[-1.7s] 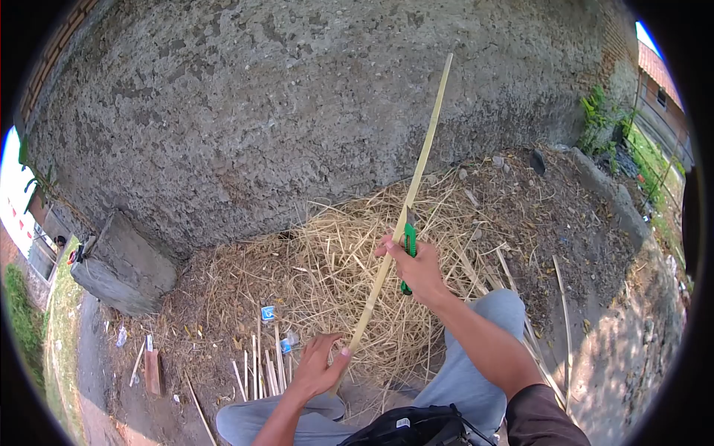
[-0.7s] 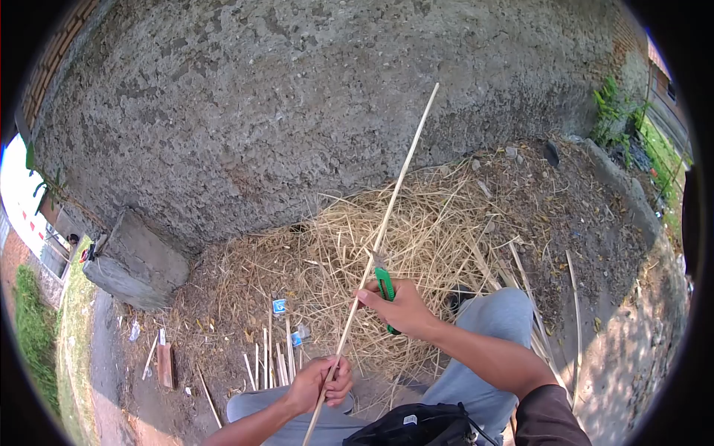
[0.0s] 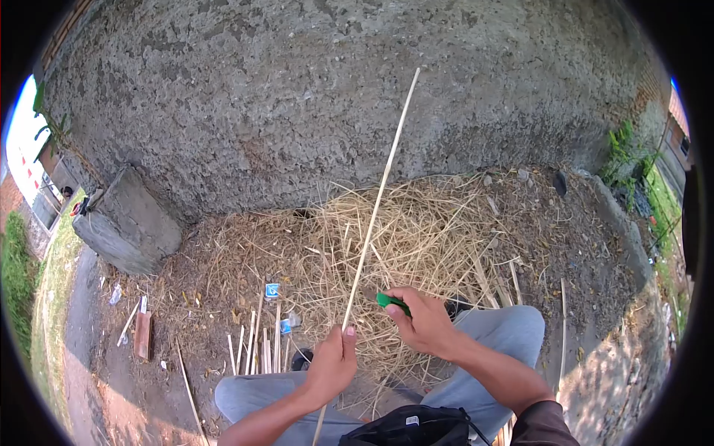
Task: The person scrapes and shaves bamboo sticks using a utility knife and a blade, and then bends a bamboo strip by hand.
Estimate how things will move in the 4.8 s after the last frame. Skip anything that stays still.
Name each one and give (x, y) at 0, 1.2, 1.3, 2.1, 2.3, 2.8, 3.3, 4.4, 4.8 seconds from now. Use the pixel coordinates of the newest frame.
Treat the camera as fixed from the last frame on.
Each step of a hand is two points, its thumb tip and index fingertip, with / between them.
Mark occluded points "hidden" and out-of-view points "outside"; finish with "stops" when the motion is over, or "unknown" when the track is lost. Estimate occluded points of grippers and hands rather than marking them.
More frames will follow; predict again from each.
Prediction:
long bamboo strip: (361, 262) (407, 304) (409, 299) (378, 288) (377, 289) (377, 296) (374, 297) (415, 305) (424, 297)
green utility knife: (395, 303) (456, 234) (472, 227) (378, 327) (379, 327) (393, 289) (427, 270) (473, 228) (487, 211)
left hand: (352, 330)/(349, 344) (363, 371)/(353, 376) (363, 376)/(352, 381) (355, 343)/(363, 360) (358, 346)/(361, 362) (362, 354)/(361, 372) (353, 346)/(367, 363) (366, 364)/(359, 387) (364, 365)/(356, 386)
right hand: (388, 310)/(392, 291) (451, 235)/(453, 238) (468, 224)/(466, 230) (381, 334)/(379, 320) (381, 335)/(381, 321) (399, 288)/(402, 281) (425, 271)/(419, 271) (467, 225)/(469, 224) (489, 214)/(487, 222)

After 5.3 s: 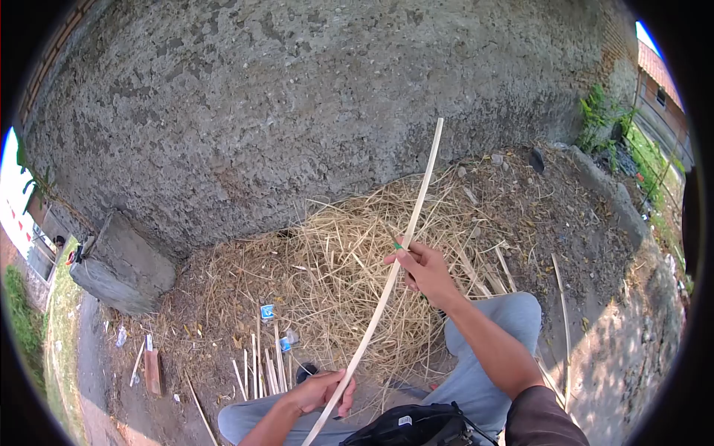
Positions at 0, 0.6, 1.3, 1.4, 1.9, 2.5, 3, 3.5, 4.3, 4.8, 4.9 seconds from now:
long bamboo strip: (387, 290) (357, 289) (366, 332) (358, 339) (346, 348) (355, 352) (328, 346) (285, 308) (406, 185) (383, 193) (376, 225)
green utility knife: (402, 251) (386, 290) (423, 238) (417, 243) (430, 258) (427, 255) (452, 240) (396, 293) (392, 279) (416, 257) (429, 249)
left hand: (340, 362)/(351, 386) (341, 329)/(351, 349) (334, 387)/(334, 408) (328, 394)/(329, 413) (313, 416)/(316, 433) (314, 418)/(316, 434) (299, 415)/(305, 430) (269, 325)/(266, 329) (380, 252)/(366, 227) (343, 236)/(345, 236) (335, 259)/(335, 260)
right hand: (398, 253)/(394, 246) (381, 295)/(380, 275) (411, 245)/(414, 230) (410, 246)/(414, 232) (419, 234)/(411, 241) (409, 245)/(407, 250) (437, 229)/(434, 237) (396, 284)/(384, 261) (365, 285)/(365, 284) (387, 250)/(386, 244) (401, 237)/(400, 229)

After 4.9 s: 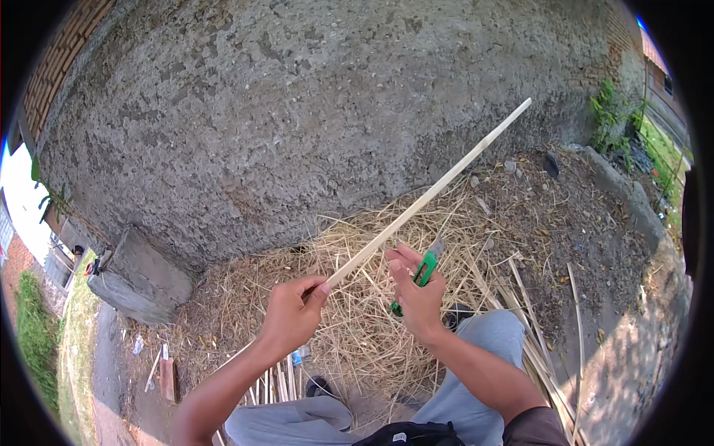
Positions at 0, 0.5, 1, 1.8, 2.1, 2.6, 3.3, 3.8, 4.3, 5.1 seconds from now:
long bamboo strip: (366, 252) (359, 308) (342, 296) (328, 319) (339, 343) (340, 338) (338, 323) (340, 345) (335, 350) (331, 359)
green utility knife: (421, 275) (387, 312) (355, 317) (345, 337) (365, 298) (365, 296) (350, 340) (361, 310) (361, 294) (360, 306)
left hand: (324, 287)/(326, 287) (313, 364)/(319, 361) (321, 349)/(333, 358) (311, 389)/(320, 402) (314, 410)/(322, 422) (317, 407)/(324, 420) (320, 390)/(327, 405) (323, 411)/(331, 421) (319, 416)/(327, 423) (307, 419)/(316, 428)
right hand: (390, 265)/(393, 255) (361, 313)/(361, 315) (359, 323)/(358, 312) (346, 343)/(345, 331) (363, 305)/(365, 292) (363, 300)/(364, 289) (349, 349)/(350, 336) (356, 319)/(358, 306) (359, 299)/(361, 288) (356, 309)/(357, 299)

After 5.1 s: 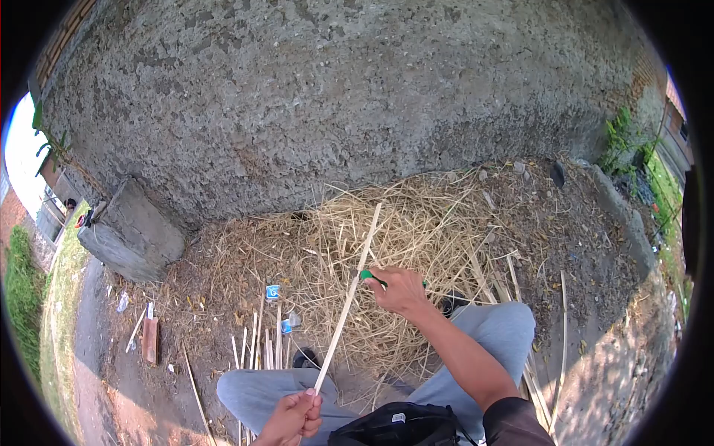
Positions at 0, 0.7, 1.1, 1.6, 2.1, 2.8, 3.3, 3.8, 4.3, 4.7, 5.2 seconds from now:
long bamboo strip: (338, 330) (271, 323) (314, 309) (351, 315) (354, 316) (336, 304) (344, 299) (346, 314) (323, 318) (364, 310) (371, 314)
green utility knife: (373, 278) (431, 232) (410, 267) (396, 266) (400, 274) (414, 261) (360, 305) (370, 285) (418, 279) (419, 262) (408, 261)
left hand: (307, 392)/(316, 402) (263, 415)/(267, 429) (284, 403)/(289, 413) (312, 405)/(314, 413) (310, 404)/(316, 418) (318, 377)/(327, 377) (325, 366)/(331, 369) (327, 388)/(326, 388) (295, 411)/(299, 414) (312, 414)/(318, 424) (360, 334)/(358, 325)
right hand: (369, 279)/(370, 270) (426, 235)/(428, 233) (388, 267)/(393, 261) (378, 266)/(381, 260) (383, 263)/(383, 269) (413, 274)/(427, 274) (363, 314)/(363, 295) (372, 288)/(377, 277) (415, 273)/(427, 273) (401, 250)/(397, 263) (390, 264)/(391, 274)

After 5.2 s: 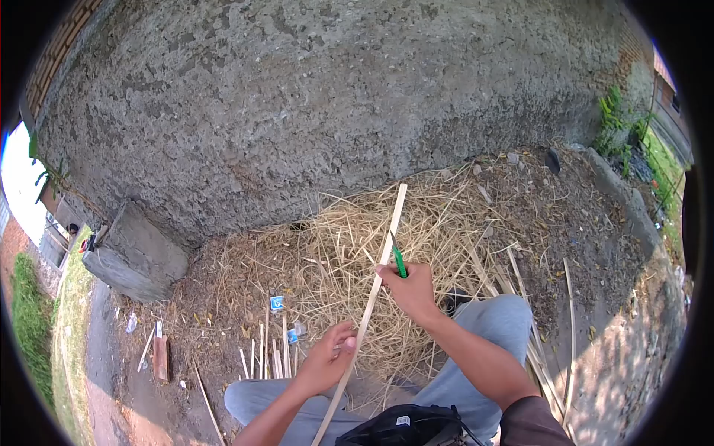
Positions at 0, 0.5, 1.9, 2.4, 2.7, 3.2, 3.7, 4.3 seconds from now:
long bamboo strip: (366, 318) (352, 317) (345, 314) (348, 325) (365, 338) (364, 347) (346, 334) (354, 334)
green utility knife: (399, 263) (375, 301) (380, 287) (380, 294) (410, 259) (422, 263) (392, 274) (379, 306)
left hand: (355, 338)/(354, 329) (351, 318)/(359, 330) (342, 320)/(346, 335) (349, 323)/(353, 339) (364, 344)/(365, 359) (359, 353)/(359, 368) (344, 338)/(349, 352) (357, 338)/(357, 339)
right hand: (381, 268)/(383, 278) (372, 305)/(383, 297) (389, 285)/(394, 286) (388, 288)/(392, 288) (420, 263)/(422, 265) (430, 263)/(431, 264) (390, 283)/(400, 283) (387, 310)/(391, 306)

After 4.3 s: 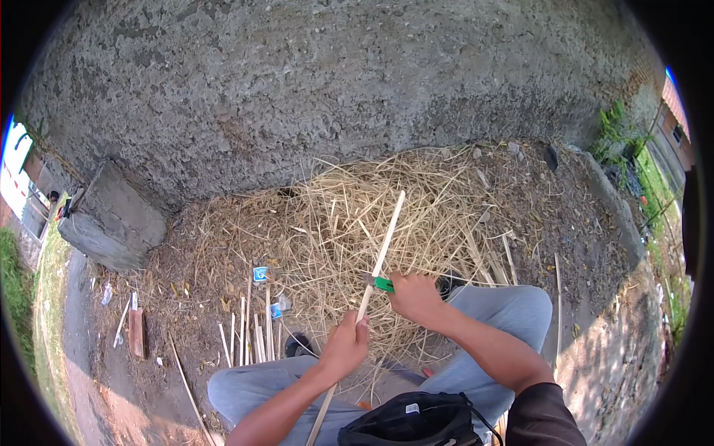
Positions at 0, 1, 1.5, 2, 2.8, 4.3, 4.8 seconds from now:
long bamboo strip: (360, 317) (374, 345) (352, 312) (352, 313) (367, 331) (355, 337) (349, 317)
green utility knife: (387, 285) (425, 253) (397, 246) (383, 285) (454, 231) (432, 245) (431, 248)
left hand: (364, 321)/(363, 322) (372, 365)/(363, 365) (344, 322)/(353, 335) (350, 320)/(356, 331) (356, 351)/(356, 367) (350, 350)/(350, 366) (343, 334)/(337, 336)
right hand: (396, 290)/(400, 286) (431, 257)/(432, 260) (398, 257)/(403, 260) (394, 288)/(396, 285) (451, 244)/(455, 243) (434, 255)/(438, 255) (414, 224)/(406, 238)

